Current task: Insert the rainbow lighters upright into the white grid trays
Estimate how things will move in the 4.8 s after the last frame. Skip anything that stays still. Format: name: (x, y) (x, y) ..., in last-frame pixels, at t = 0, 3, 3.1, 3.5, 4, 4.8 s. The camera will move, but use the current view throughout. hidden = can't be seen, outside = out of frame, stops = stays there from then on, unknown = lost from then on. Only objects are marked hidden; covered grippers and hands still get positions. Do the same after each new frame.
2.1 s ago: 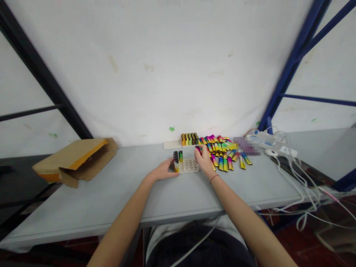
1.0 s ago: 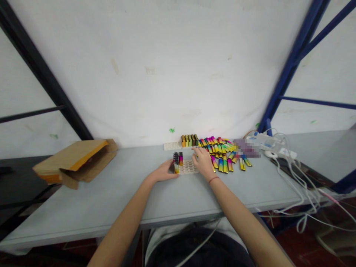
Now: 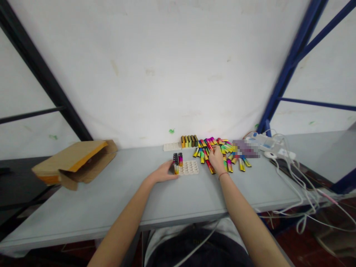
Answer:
red-yellow rainbow lighter: (210, 167) hidden hidden (203, 150) (189, 155) (182, 163)

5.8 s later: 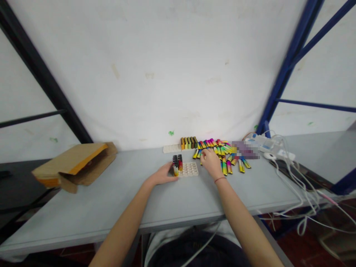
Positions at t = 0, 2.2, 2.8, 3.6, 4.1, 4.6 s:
red-yellow rainbow lighter: hidden hidden (215, 153) (190, 161) (180, 167) (180, 167)

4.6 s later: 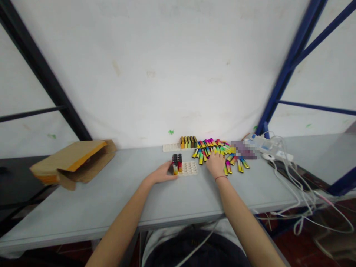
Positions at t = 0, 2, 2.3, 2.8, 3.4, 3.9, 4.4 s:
magenta-yellow rainbow lighter: hidden hidden hidden (206, 155) (197, 158) (182, 167) (180, 168)

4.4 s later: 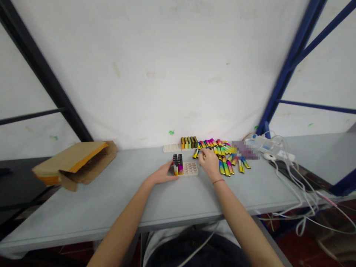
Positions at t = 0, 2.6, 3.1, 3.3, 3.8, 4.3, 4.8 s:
blue-yellow rainbow lighter: hidden hidden hidden hidden (203, 155) (188, 159) (187, 161)

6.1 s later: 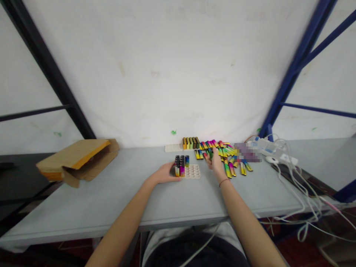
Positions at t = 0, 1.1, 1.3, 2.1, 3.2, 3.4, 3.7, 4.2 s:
green-yellow rainbow lighter: (212, 155) (212, 155) (212, 155) hidden (188, 164) stops
bunch of rainbow lighters: (238, 168) (238, 168) (238, 168) (238, 168) (238, 168) (238, 168) (236, 170) (222, 175)

